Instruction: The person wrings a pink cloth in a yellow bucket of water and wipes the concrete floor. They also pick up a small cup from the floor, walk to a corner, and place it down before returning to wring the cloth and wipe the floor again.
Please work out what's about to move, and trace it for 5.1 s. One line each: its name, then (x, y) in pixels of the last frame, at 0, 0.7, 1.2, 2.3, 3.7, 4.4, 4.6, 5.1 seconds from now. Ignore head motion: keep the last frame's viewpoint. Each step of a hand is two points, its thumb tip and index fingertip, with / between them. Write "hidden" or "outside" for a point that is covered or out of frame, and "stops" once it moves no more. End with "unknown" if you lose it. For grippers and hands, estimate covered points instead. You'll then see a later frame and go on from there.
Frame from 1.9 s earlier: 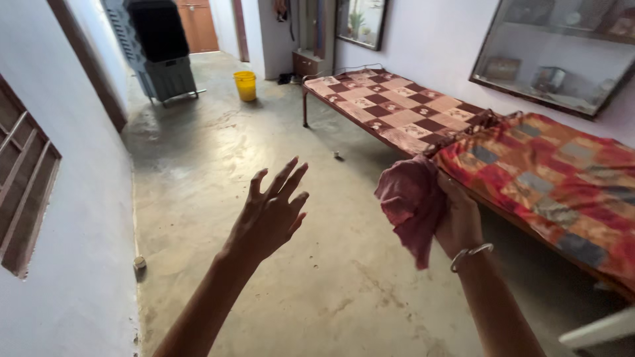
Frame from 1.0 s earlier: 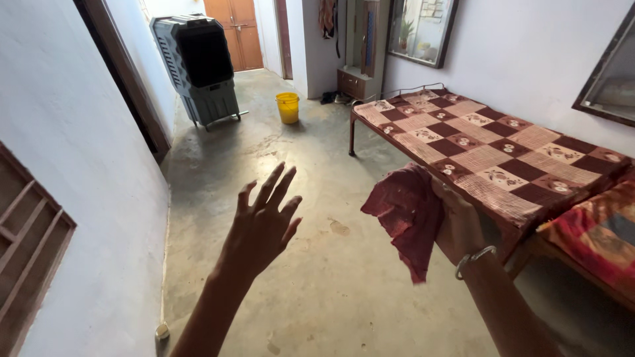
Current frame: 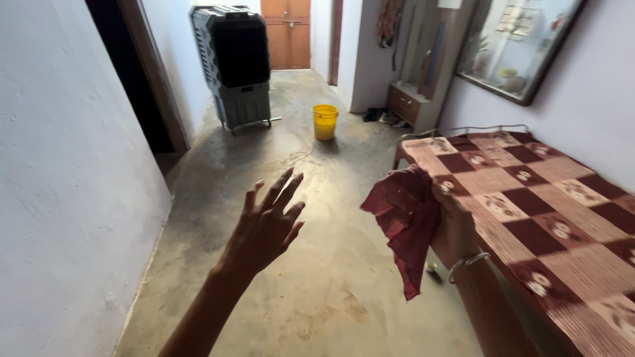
pink cloth: (405, 220) (361, 113) (383, 81) (377, 52) (347, 40) (344, 38) (341, 36) (331, 34)
left hand: (302, 227)/(299, 204) (301, 114)/(299, 103) (331, 84)/(328, 78) (342, 52)/(340, 48) (343, 35)/(342, 37) (339, 31)/(339, 32) (336, 27)/(335, 29) (326, 31)/(326, 28)
right hand: (438, 183)/(419, 174) (377, 92)/(367, 92) (394, 66)/(385, 66) (383, 41)/(377, 42) (348, 36)/(345, 36) (346, 34)/(343, 36) (341, 32)/(338, 34) (329, 32)/(328, 34)

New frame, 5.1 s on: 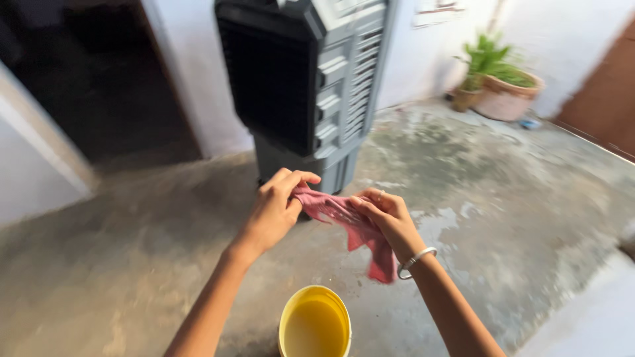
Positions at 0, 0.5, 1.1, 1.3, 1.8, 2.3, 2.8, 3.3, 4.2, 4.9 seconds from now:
pink cloth: (347, 220) (312, 261) (322, 317) (315, 329) (316, 336) (314, 338) (318, 342) (314, 324) (323, 324) (319, 319)
left hand: (298, 196)/(315, 179) (276, 244)/(288, 243) (310, 316)/(314, 313) (311, 333)/(311, 331) (307, 341)/(308, 339) outside (313, 354)/(312, 343) (307, 334)/(306, 327) (322, 336)/(320, 329) (313, 313)/(315, 310)
right hand: (356, 201)/(350, 206) (330, 248)/(321, 240) (332, 314)/(327, 311) (320, 334)/(318, 329) (328, 332)/(325, 330) (324, 339)/(324, 336) (322, 341)/(321, 339) (319, 315)/(316, 312) (319, 317)/(318, 323) (319, 310)/(314, 313)

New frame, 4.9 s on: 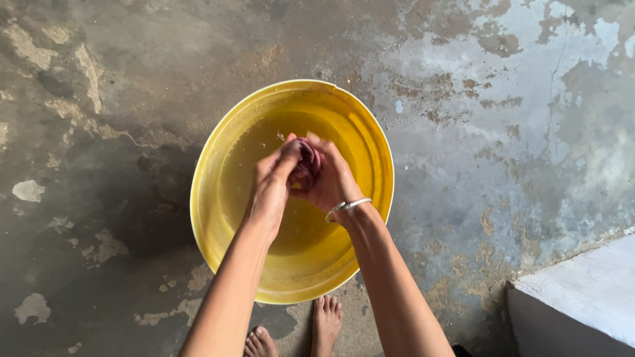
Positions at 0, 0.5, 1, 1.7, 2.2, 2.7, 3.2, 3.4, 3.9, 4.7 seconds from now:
pink cloth: (305, 166) (323, 205) (301, 216) hidden hidden hidden hidden hidden hidden hidden
left hand: (293, 147)/(299, 136) (288, 197)/(322, 168) (302, 179)/(290, 194) (316, 181)/(315, 177) (334, 160)/(325, 162) (382, 5)/outside unknown
right hand: (310, 145)/(295, 148) (297, 207)/(291, 214) (292, 222)/(305, 225) (345, 164)/(333, 129) (365, 127)/(347, 66) outside unknown

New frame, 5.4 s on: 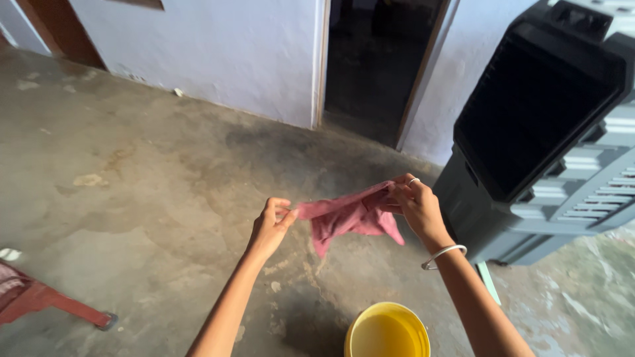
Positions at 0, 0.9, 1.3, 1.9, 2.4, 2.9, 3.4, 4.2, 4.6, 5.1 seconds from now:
pink cloth: (352, 216) (342, 277) (368, 300) (374, 295) (374, 295) hidden hidden hidden hidden hidden
left hand: (296, 212)/(287, 204) (314, 274)/(317, 270) (323, 283)/(325, 280) (346, 269)/(348, 266) (331, 185)/(335, 175) (246, 99)/(248, 86) (69, 138)/(67, 122) (64, 101)/(67, 89) (44, 89)/(38, 78) (35, 37)/(30, 30)
right hand: (392, 185)/(389, 185) (358, 280)/(355, 281) (395, 312)/(389, 313) (406, 300)/(407, 294) (411, 171)/(410, 162) (351, 63)/(346, 44) (202, 79)/(189, 59) (184, 48)/(171, 37) (139, 45)/(127, 34) (114, 9)/outside

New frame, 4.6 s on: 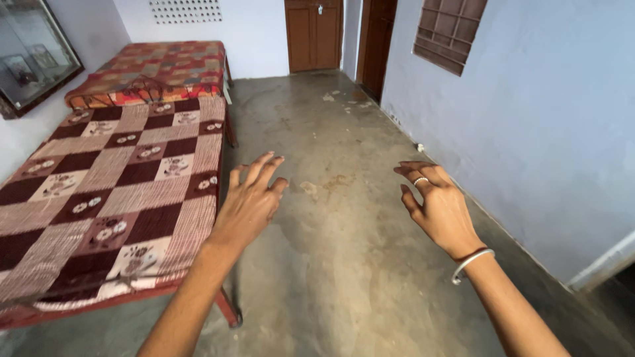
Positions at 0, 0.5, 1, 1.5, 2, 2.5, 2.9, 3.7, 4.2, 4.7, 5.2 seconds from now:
left hand: (277, 197)/(281, 184) (325, 115)/(325, 108) (388, 82)/(394, 74) (403, 63)/(402, 61) (409, 48)/(410, 44) (423, 45)/(426, 42) (414, 38)/(415, 36) (414, 32)/(415, 31) (427, 34)/(429, 32) (431, 41)/(433, 40) (433, 54)/(436, 54)
right hand: (405, 189)/(399, 171) (411, 108)/(407, 93) (478, 69)/(474, 61) (470, 59)/(467, 51) (462, 55)/(462, 48) (466, 57)/(466, 52) (454, 40)/(456, 36) (440, 38)/(443, 34) (450, 36)/(453, 31) (454, 44)/(457, 40) (451, 56)/(453, 53)

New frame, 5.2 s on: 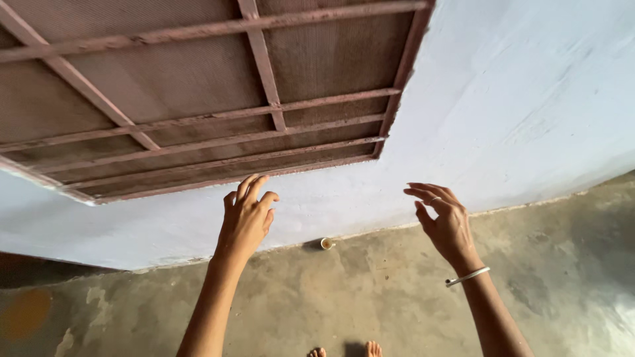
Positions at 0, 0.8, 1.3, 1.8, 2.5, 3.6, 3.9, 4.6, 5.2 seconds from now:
small white patterned cup: (326, 244) (326, 244) (326, 244) (329, 248) (362, 233) outside outside hidden hidden
left hand: (272, 209)/(274, 200) (308, 245)/(311, 238) (305, 262)/(308, 254) (303, 260)/(306, 253) (354, 246)/(350, 223) outside outside unknown
right hand: (418, 202)/(407, 188) (368, 233)/(362, 224) (346, 251)/(344, 243) (337, 254)/(336, 251) (377, 242)/(376, 237) outside outside unknown

